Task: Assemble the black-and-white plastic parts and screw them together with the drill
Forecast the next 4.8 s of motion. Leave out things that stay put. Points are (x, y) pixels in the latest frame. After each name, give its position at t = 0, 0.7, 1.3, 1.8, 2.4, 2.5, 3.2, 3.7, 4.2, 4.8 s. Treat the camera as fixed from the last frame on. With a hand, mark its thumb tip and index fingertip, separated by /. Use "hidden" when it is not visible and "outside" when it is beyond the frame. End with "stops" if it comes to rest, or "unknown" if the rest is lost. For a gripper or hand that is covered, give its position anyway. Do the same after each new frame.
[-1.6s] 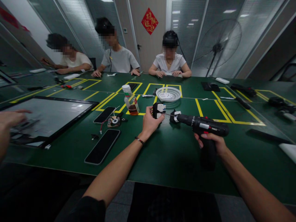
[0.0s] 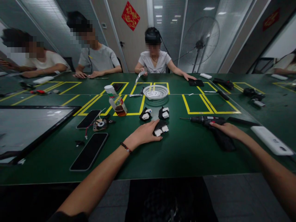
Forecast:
black cordless drill: (215, 124) (208, 123) stops
black-and-white plastic part with blue mark: (161, 129) (154, 118) (153, 118) (154, 117) (158, 122) (157, 122) (158, 123) (156, 122) (156, 122) (152, 121)
left hand: (160, 137)/(161, 120) (156, 128)/(153, 112) (156, 124)/(151, 113) (154, 121)/(153, 117) (158, 124)/(158, 124) (159, 124)/(158, 124) (161, 127)/(161, 124) (159, 125)/(158, 124) (157, 124)/(159, 122) (154, 121)/(155, 122)
right hand: (212, 124)/(217, 130) (172, 132)/(171, 131) (163, 131)/(162, 132) (165, 122)/(163, 120) (167, 120)/(161, 116) (166, 121)/(160, 117) (166, 124)/(159, 120) (164, 127)/(157, 120) (162, 127)/(156, 121) (163, 128)/(162, 125)

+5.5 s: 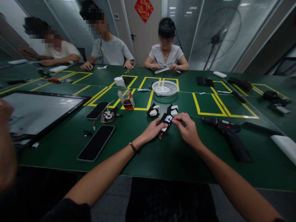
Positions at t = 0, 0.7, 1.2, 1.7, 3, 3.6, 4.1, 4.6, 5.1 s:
left hand: (167, 125)/(167, 123) (170, 128)/(168, 126) (170, 130)/(167, 125) (170, 129)/(166, 123) (166, 123)/(168, 120) (168, 122)/(170, 121) (169, 123)/(169, 119) (168, 122)/(169, 121) (167, 122)/(168, 120)
right hand: (175, 121)/(173, 122) (170, 125)/(168, 124) (170, 126)/(169, 125) (171, 126)/(169, 125) stops

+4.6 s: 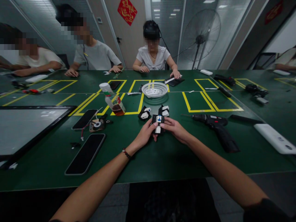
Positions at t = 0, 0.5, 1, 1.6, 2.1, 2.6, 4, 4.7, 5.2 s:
black cordless drill: (215, 122) (215, 122) (215, 122) (215, 122) (215, 122) (215, 122) (239, 131) (213, 103) (192, 116)
black-and-white plastic part with blue mark: (158, 123) (157, 122) (158, 123) (159, 124) (161, 122) (184, 109) stops
black-and-white plastic part: (164, 112) (164, 112) (164, 112) (164, 112) (164, 112) (164, 112) (169, 116) (151, 119) (145, 116)
left hand: (158, 124)/(160, 122) (157, 123)/(159, 122) (159, 125)/(160, 121) (161, 126)/(162, 122) (159, 125)/(158, 117) (160, 128)/(159, 118) (177, 117)/(171, 119) (152, 117)/(153, 114) (148, 117)/(143, 111)
right hand: (163, 126)/(160, 119) (162, 126)/(160, 119) (162, 126)/(160, 119) (163, 127)/(161, 120) (164, 125)/(163, 116) (183, 109)/(182, 105) (228, 135)/(232, 139) (210, 114)/(201, 112) (196, 123)/(190, 120)

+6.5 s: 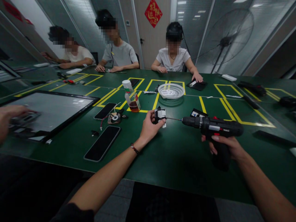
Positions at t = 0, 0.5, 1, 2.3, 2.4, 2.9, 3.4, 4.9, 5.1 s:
right hand: (214, 137)/(206, 133) (213, 137)/(206, 134) (210, 140)/(206, 142) (211, 140)/(205, 136) (211, 139)/(205, 135) (211, 141)/(206, 138) (211, 141)/(205, 137) (210, 141)/(207, 143) (210, 141)/(206, 143)

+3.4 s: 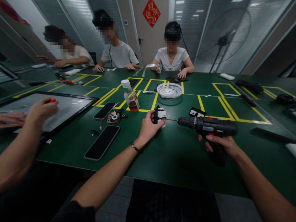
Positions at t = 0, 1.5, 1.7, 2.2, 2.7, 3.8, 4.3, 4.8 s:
black cordless drill: (212, 129) (212, 130) (212, 130) (212, 129) (212, 130) (241, 141) (239, 143) (239, 140)
black-and-white plastic part: (160, 116) (159, 116) (159, 116) (159, 116) (160, 115) (166, 123) (170, 128) (170, 128)
left hand: (165, 120)/(158, 111) (164, 121)/(157, 110) (165, 121)/(157, 110) (165, 121)/(157, 110) (165, 121)/(157, 111) (169, 129)/(165, 115) (171, 136)/(172, 118) (167, 137)/(172, 118)
right hand: (208, 137)/(203, 134) (207, 138)/(204, 140) (207, 138)/(204, 140) (207, 137)/(204, 139) (207, 137)/(204, 138) (236, 147)/(227, 149) (244, 143)/(243, 150) (241, 142)/(249, 147)

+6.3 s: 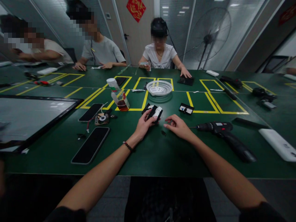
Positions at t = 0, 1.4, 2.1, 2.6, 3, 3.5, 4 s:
right hand: (166, 126)/(166, 121) (165, 126)/(164, 123) (166, 123)/(164, 116) (168, 122)/(165, 116) (169, 120)/(168, 118) (171, 118)/(169, 114) (173, 116)/(170, 114)

